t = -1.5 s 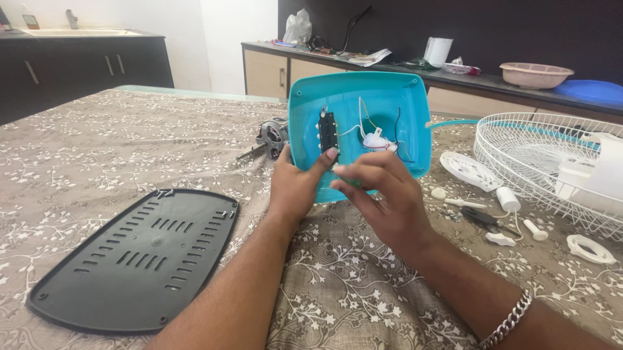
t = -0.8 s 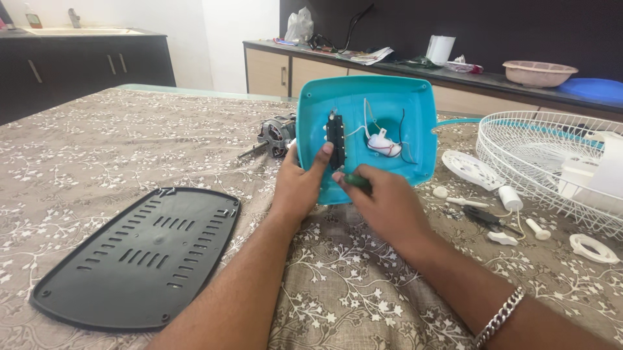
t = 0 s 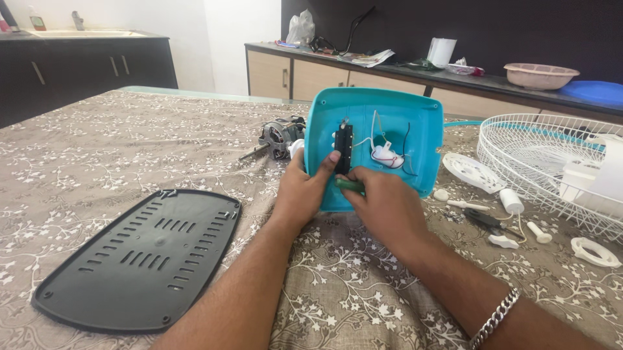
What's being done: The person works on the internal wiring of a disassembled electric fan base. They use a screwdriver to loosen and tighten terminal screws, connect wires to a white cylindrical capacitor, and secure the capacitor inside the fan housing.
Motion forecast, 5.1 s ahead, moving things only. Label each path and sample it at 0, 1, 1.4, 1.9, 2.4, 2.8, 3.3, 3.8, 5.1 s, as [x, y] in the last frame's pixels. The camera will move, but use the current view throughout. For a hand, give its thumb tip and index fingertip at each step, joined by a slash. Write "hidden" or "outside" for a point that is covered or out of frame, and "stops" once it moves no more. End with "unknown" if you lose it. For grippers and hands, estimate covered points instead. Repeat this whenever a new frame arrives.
teal plastic fan base: [374, 148] [374, 152] [372, 152] [369, 156] [367, 157] [361, 155] [367, 155] [369, 154] [346, 152]
green-handled screwdriver: [348, 185] [341, 188] [351, 178] [396, 163] [391, 164] [396, 163] [388, 167] [382, 171] [411, 192]
black switch block with white buttons: [343, 149] [343, 153] [341, 153] [339, 152] [337, 146] [333, 157] [333, 157] [333, 157] [407, 211]
small metal screw: hidden hidden hidden [349, 162] [345, 161] [260, 142] [234, 207] hidden hidden
left hand: [336, 155]/[327, 156] [334, 158]/[320, 157] [329, 155]/[316, 158] [344, 165]/[347, 145] [342, 166]/[344, 149] [257, 156]/[253, 141] [237, 205]/[218, 188] [306, 136]/[296, 137] [275, 127]/[280, 129]
right hand: [343, 191]/[348, 181] [339, 201]/[339, 184] [345, 195]/[344, 182] [358, 168]/[356, 162] [355, 166]/[342, 156] [368, 160]/[361, 156] [364, 169]/[358, 165] [364, 164]/[358, 156] [392, 207]/[393, 197]

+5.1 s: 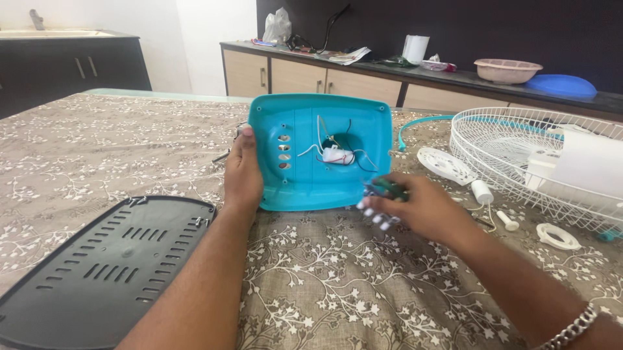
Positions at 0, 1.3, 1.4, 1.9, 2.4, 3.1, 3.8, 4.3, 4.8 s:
green-handled screwdriver: [386, 190] [405, 184] [398, 170] [356, 137] [354, 137] [350, 134] hidden hidden hidden
black switch block with white buttons: [380, 209] [414, 222] stops
white cylindrical capacitor with leads: [337, 156] [337, 156] [337, 156] [342, 164] [334, 161] [327, 163] [323, 164] [316, 182] [359, 200]
left hand: [246, 129]/[253, 131] [338, 155]/[318, 134] [336, 148]/[313, 130] [333, 140]/[325, 139] [326, 137]/[322, 140] [312, 133]/[311, 132] [300, 133]/[299, 135] [293, 122]/[293, 122] [340, 148]/[340, 148]
right hand: [367, 205]/[369, 195] [385, 202]/[393, 200] [378, 186]/[389, 184] [339, 141]/[336, 125] [336, 136]/[334, 142] [334, 132]/[326, 130] [467, 21]/[451, 20] unknown

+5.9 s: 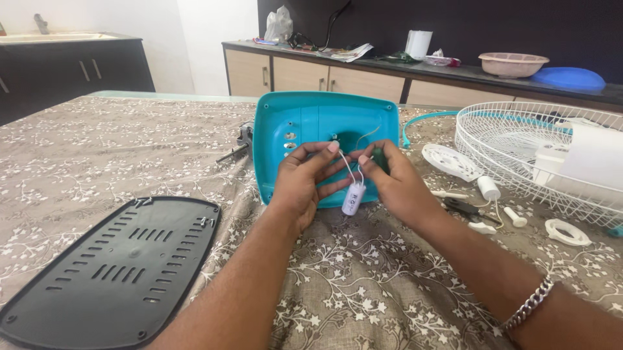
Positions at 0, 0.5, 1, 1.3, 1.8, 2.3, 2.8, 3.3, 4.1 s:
green-handled screwdriver: [380, 159] [384, 171] [382, 177] [382, 177] [382, 174] [385, 174] [380, 180] [378, 182] [381, 178]
white cylindrical capacitor with leads: [353, 198] [373, 211] [379, 214] [378, 214] [379, 214] [386, 219] [381, 217] [380, 218] [381, 213]
bundle of thin colored wires: [361, 144] [357, 155] stops
left hand: [333, 147]/[332, 147] [347, 164]/[350, 164] [350, 179]/[352, 160] [349, 178]/[347, 167] [339, 171]/[344, 165] [346, 174]/[351, 161] [348, 170]/[343, 176] [348, 169]/[347, 179] [348, 172]/[345, 173]
right hand: [362, 158]/[360, 158] [360, 170]/[356, 169] [362, 174]/[360, 173] [359, 175]/[358, 175] [361, 173]/[359, 174] [362, 173]/[361, 186] [356, 180]/[355, 174] [356, 180]/[354, 175] [361, 176]/[357, 173]

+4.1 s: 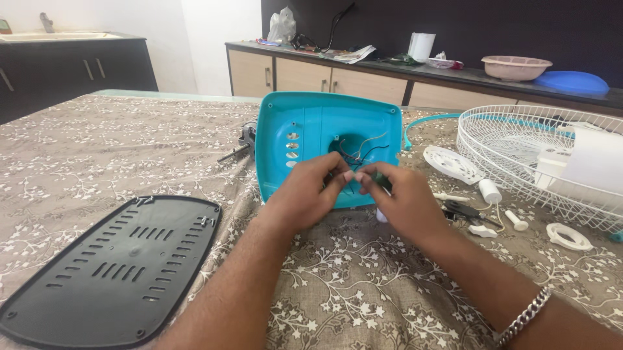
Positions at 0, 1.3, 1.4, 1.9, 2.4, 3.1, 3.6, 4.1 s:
green-handled screwdriver: [382, 180] [380, 182] [380, 183] [380, 182] [402, 162] [387, 178] [397, 197] [406, 181]
white cylindrical capacitor with leads: [382, 215] [382, 218] [380, 217] [378, 218] [362, 214] [371, 210] [423, 232] [411, 270]
left hand: [348, 174]/[345, 175] [347, 176]/[343, 178] [346, 174]/[342, 178] [346, 162]/[342, 184] [375, 212]/[364, 176] [363, 188]/[348, 181] [351, 170]/[344, 157] [357, 165]/[355, 162]
right hand: [361, 178]/[358, 175] [360, 181]/[356, 181] [358, 182]/[356, 182] [360, 181]/[358, 178] [384, 153]/[377, 160] [364, 177]/[362, 187] [388, 211]/[397, 212] [372, 203]/[397, 192]

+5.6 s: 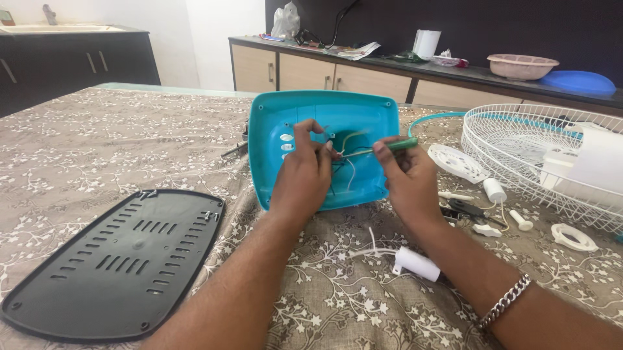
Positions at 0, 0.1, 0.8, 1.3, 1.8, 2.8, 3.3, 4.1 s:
green-handled screwdriver: [389, 147] [393, 146] [405, 150] [401, 152] [398, 152] [395, 151] [388, 146] [388, 153]
left hand: [329, 146]/[318, 130] [336, 160]/[330, 141] [347, 170]/[344, 161] [349, 169]/[345, 164] [346, 167]/[345, 162] [344, 167]/[345, 159] [339, 168]/[346, 162] [345, 176]/[337, 154]
right hand: [379, 146]/[381, 148] [385, 142]/[385, 144] [401, 141]/[397, 148] [397, 143]/[391, 150] [391, 147]/[385, 152] [388, 145]/[383, 150] [379, 144]/[380, 143] [382, 150]/[399, 137]

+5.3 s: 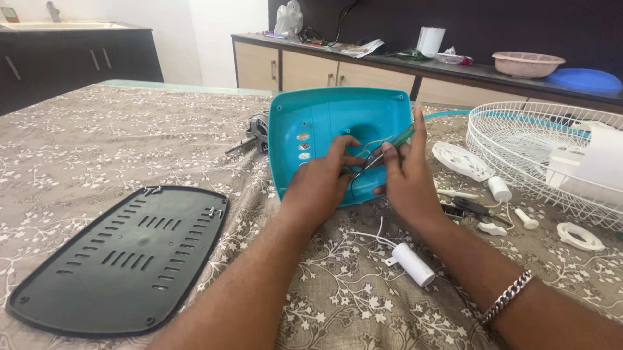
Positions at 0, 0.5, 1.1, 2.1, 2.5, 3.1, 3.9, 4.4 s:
green-handled screwdriver: [393, 145] [393, 148] [412, 126] [384, 160] [385, 163] [380, 163] [376, 162] [367, 164]
bundle of thin colored wires: [364, 158] [363, 158] [359, 150] [357, 161] [357, 161] [355, 156] stops
left hand: [351, 176]/[353, 146] [348, 167]/[345, 156] [351, 162]/[347, 158] [356, 174]/[352, 161] [355, 169]/[354, 157] [355, 171]/[360, 153] [352, 167]/[350, 155] [351, 169]/[349, 154]
right hand: [385, 147]/[425, 109] [390, 145]/[416, 118] [412, 134]/[421, 112] [366, 167]/[364, 171] [361, 171]/[360, 171] [360, 172]/[365, 163] [356, 167]/[365, 163] [355, 171]/[363, 159]

